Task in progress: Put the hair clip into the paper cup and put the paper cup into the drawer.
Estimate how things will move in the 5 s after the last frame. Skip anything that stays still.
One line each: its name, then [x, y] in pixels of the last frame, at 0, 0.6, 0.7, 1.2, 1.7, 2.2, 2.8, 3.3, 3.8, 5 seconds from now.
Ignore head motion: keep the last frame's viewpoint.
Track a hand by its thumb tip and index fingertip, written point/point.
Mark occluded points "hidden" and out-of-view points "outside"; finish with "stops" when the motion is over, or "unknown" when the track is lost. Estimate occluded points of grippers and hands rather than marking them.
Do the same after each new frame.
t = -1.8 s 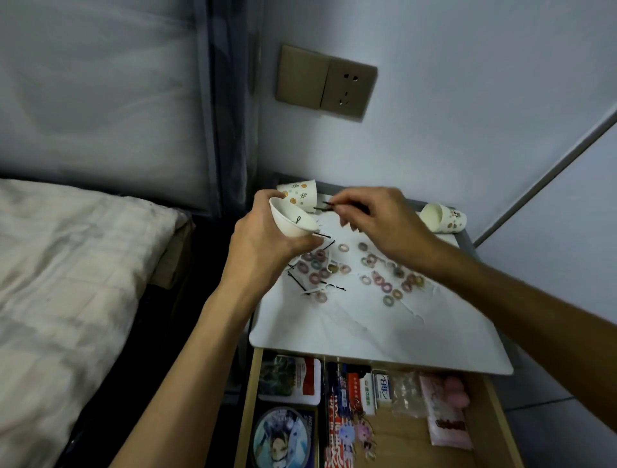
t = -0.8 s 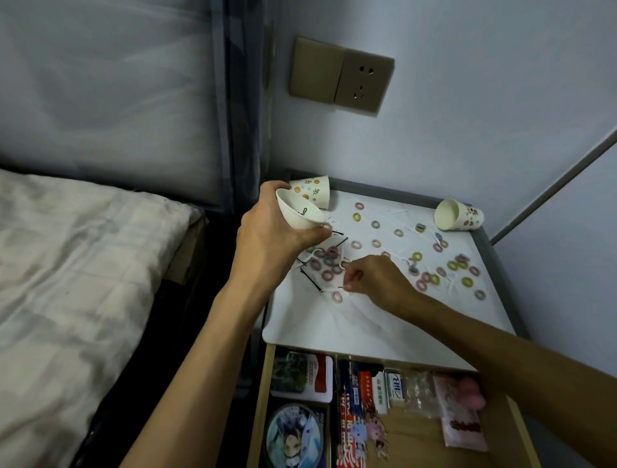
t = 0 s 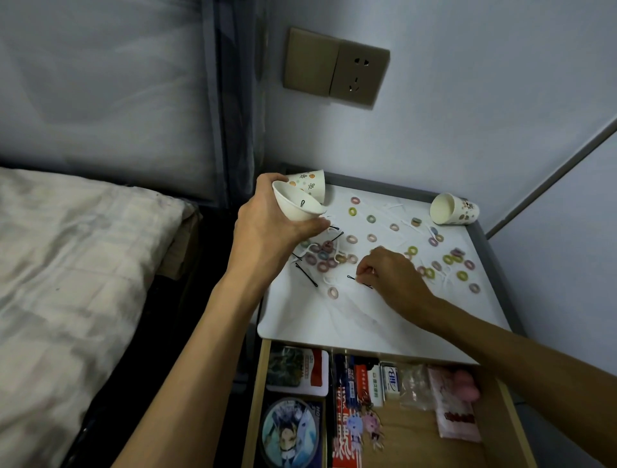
white paper cup: [297, 203] [275, 196] [271, 193] [260, 195] [258, 192] [271, 197] [278, 192] [275, 189] [276, 189] [266, 185]
black hair clips: [357, 280] [303, 270] [300, 267] [290, 274] [281, 248] [303, 171] [283, 191] [281, 189] [281, 189] hidden
black hair clips: [334, 228] [334, 228] [334, 228] [334, 228] [334, 228] [334, 228] [334, 228] [323, 221] [328, 204] [292, 237]
left hand: [329, 220]/[289, 179] [308, 212]/[266, 174] [305, 210]/[262, 173] [297, 208]/[254, 172] [294, 206]/[250, 169] [308, 214]/[265, 177] [311, 211]/[269, 171] [307, 209]/[266, 170] [310, 208]/[269, 170] [301, 200]/[259, 165]
right hand: [359, 276]/[360, 278] [307, 273]/[307, 267] [302, 274]/[305, 268] [315, 264]/[306, 265] [293, 246]/[298, 250] [310, 174]/[303, 173] [332, 210]/[332, 210] [319, 221]/[325, 224] [338, 216]/[335, 216] [298, 239]/[294, 241]

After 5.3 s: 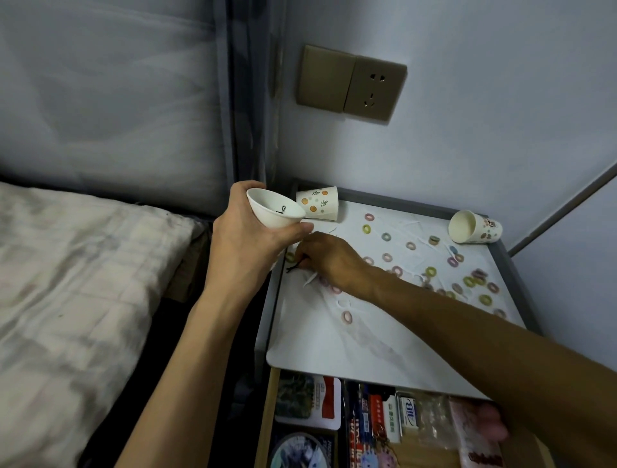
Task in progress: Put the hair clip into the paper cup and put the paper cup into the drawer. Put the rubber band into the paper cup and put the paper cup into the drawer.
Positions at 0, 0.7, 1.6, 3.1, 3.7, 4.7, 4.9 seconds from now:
white paper cup: [275, 208] [308, 226] [483, 401] outside stops
paper cup with leaf print: [475, 228] [475, 228] [475, 228] [475, 228] [475, 228] [412, 278] [402, 280]
black hair clips: [293, 266] [334, 203] [523, 441] hidden hidden hidden hidden
left hand: [310, 224]/[267, 186] [345, 249]/[310, 203] outside/[519, 388] outside [441, 334]/[435, 316] [476, 337]/[432, 252] [455, 336]/[423, 253]
right hand: [305, 260]/[299, 264] [346, 205]/[334, 199] [529, 416]/[520, 430] outside [497, 292]/[500, 273] [467, 320]/[454, 322] [473, 287]/[471, 284]

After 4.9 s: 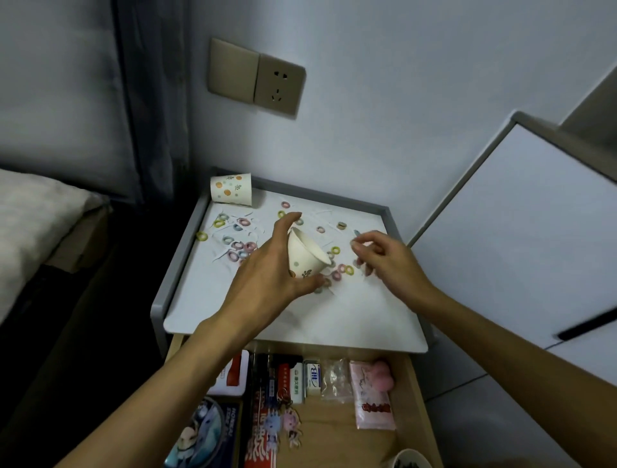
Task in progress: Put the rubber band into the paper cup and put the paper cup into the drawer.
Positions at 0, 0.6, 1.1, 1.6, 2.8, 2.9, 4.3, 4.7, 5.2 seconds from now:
paper cup with leaf print: [307, 255] [303, 254] [304, 253] [305, 256] [306, 262] [306, 260] [285, 236] [285, 239] [281, 234]
white dental floss picks: hidden [356, 267] [363, 253] [338, 258] [321, 258] [318, 258] hidden hidden hidden
white dental floss picks: hidden hidden hidden hidden hidden hidden [326, 266] [330, 278] [327, 281]
left hand: [326, 282]/[300, 213] [318, 281]/[293, 218] [319, 279]/[292, 218] [320, 280]/[294, 219] [323, 288]/[298, 221] [323, 289]/[300, 221] [311, 255]/[280, 210] [313, 260]/[281, 211] [308, 252]/[276, 208]
right hand: [354, 251]/[355, 250] [357, 267]/[363, 267] [362, 254]/[366, 256] [345, 259]/[348, 257] [307, 253]/[294, 247] [305, 241]/[296, 233] [326, 269]/[325, 270] [334, 279]/[329, 273] [329, 279]/[328, 276]

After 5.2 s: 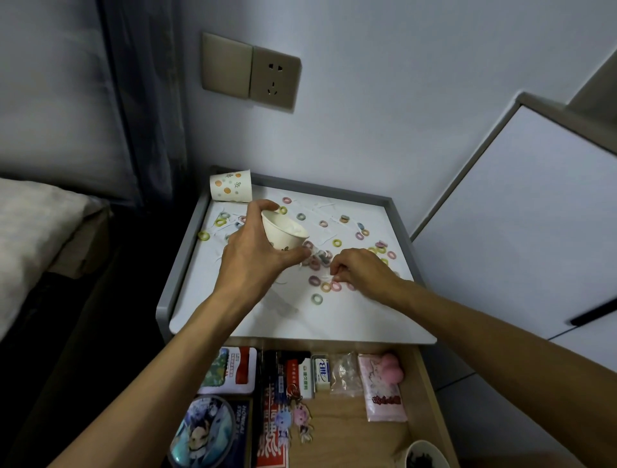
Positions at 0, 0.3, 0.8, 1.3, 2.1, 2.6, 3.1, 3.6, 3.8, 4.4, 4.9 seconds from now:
paper cup with leaf print: [283, 232] [281, 229] [272, 224] [278, 231] [290, 241] [290, 237] [285, 232] [274, 227] stops
white dental floss picks: [333, 277] [334, 260] [317, 243] [334, 213] [301, 226] hidden hidden hidden hidden hidden hidden
white dental floss picks: hidden hidden hidden hidden hidden [360, 227] [363, 234] [352, 229] [353, 231] [338, 220] [336, 224]
left hand: [311, 249]/[277, 206] [310, 247]/[275, 203] [301, 241]/[264, 197] [305, 248]/[270, 205] [317, 260]/[279, 210] [318, 260]/[278, 212] [312, 253]/[274, 209] [302, 246]/[263, 206] [302, 248]/[265, 207] [299, 242]/[259, 201] [300, 243]/[261, 203]
right hand: [334, 274]/[333, 271] [341, 263]/[338, 263] [316, 246]/[323, 243] [336, 219]/[333, 221] [308, 226]/[292, 224] [367, 237]/[366, 233] [364, 239]/[367, 238] [359, 227]/[364, 229] [362, 232]/[366, 236] [338, 215]/[340, 217] [341, 222]/[343, 221]

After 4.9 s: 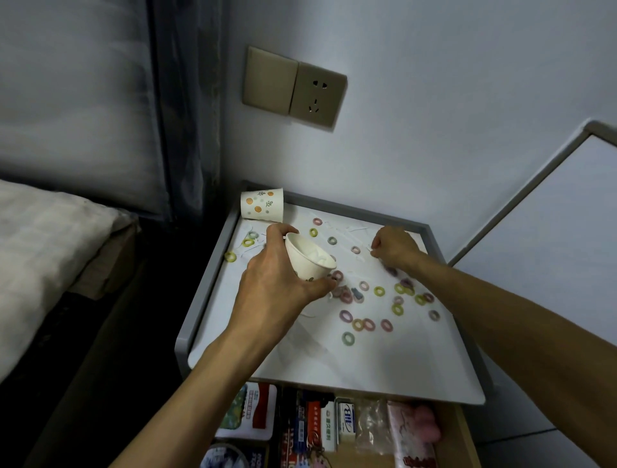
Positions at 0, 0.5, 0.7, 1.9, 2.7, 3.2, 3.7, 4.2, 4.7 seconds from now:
paper cup with leaf print: [309, 258] [301, 254] [296, 251] [283, 247] [288, 241] [287, 241] [287, 239] [290, 241] [292, 244]
white dental floss picks: [369, 251] [364, 227] [354, 234] [352, 223] hidden hidden hidden hidden hidden
white dental floss picks: hidden hidden hidden hidden hidden [348, 232] [348, 233] [347, 251] [352, 244]
left hand: [341, 282]/[299, 232] [335, 279]/[291, 226] [330, 276]/[287, 226] [314, 270]/[276, 224] [314, 268]/[281, 219] [313, 266]/[280, 218] [311, 264]/[278, 215] [317, 265]/[282, 217] [319, 268]/[285, 221]
right hand: [375, 249]/[377, 247] [368, 229]/[363, 234] [355, 235]/[351, 233] [358, 227]/[355, 230] [349, 213]/[350, 211] [346, 237]/[351, 233] [352, 234]/[355, 235] [345, 257]/[348, 249] [353, 242]/[353, 243]

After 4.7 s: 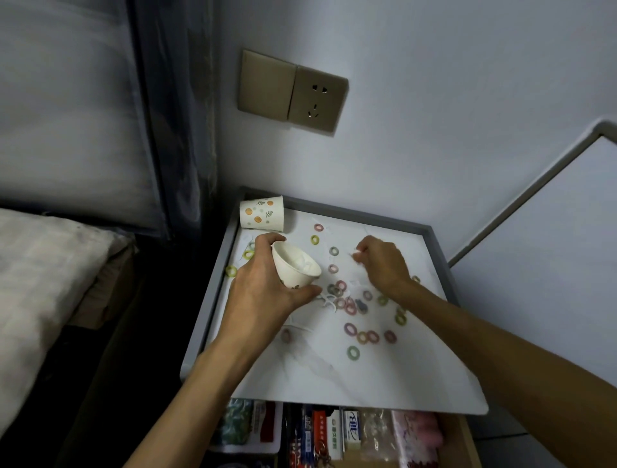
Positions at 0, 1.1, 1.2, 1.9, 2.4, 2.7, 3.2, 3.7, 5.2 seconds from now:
paper cup with leaf print: [295, 265] [289, 260] [288, 260] [275, 253] [281, 253] [280, 254] stops
white dental floss picks: [354, 253] [359, 286] [358, 279] [316, 215] [315, 223] [319, 235] [327, 229] [315, 250] [318, 293]
left hand: [323, 290]/[287, 242] [316, 284]/[282, 236] [317, 282]/[281, 235] [301, 275]/[267, 229] [309, 277]/[273, 230] [308, 276]/[271, 229] [307, 275]/[266, 226] stops
right hand: [355, 251]/[355, 252] [368, 285]/[368, 286] [367, 276]/[367, 277] [324, 217]/[327, 224] [317, 231]/[323, 228] [321, 236]/[330, 238] [329, 236]/[332, 227] [320, 248]/[324, 240] [325, 296]/[332, 290]

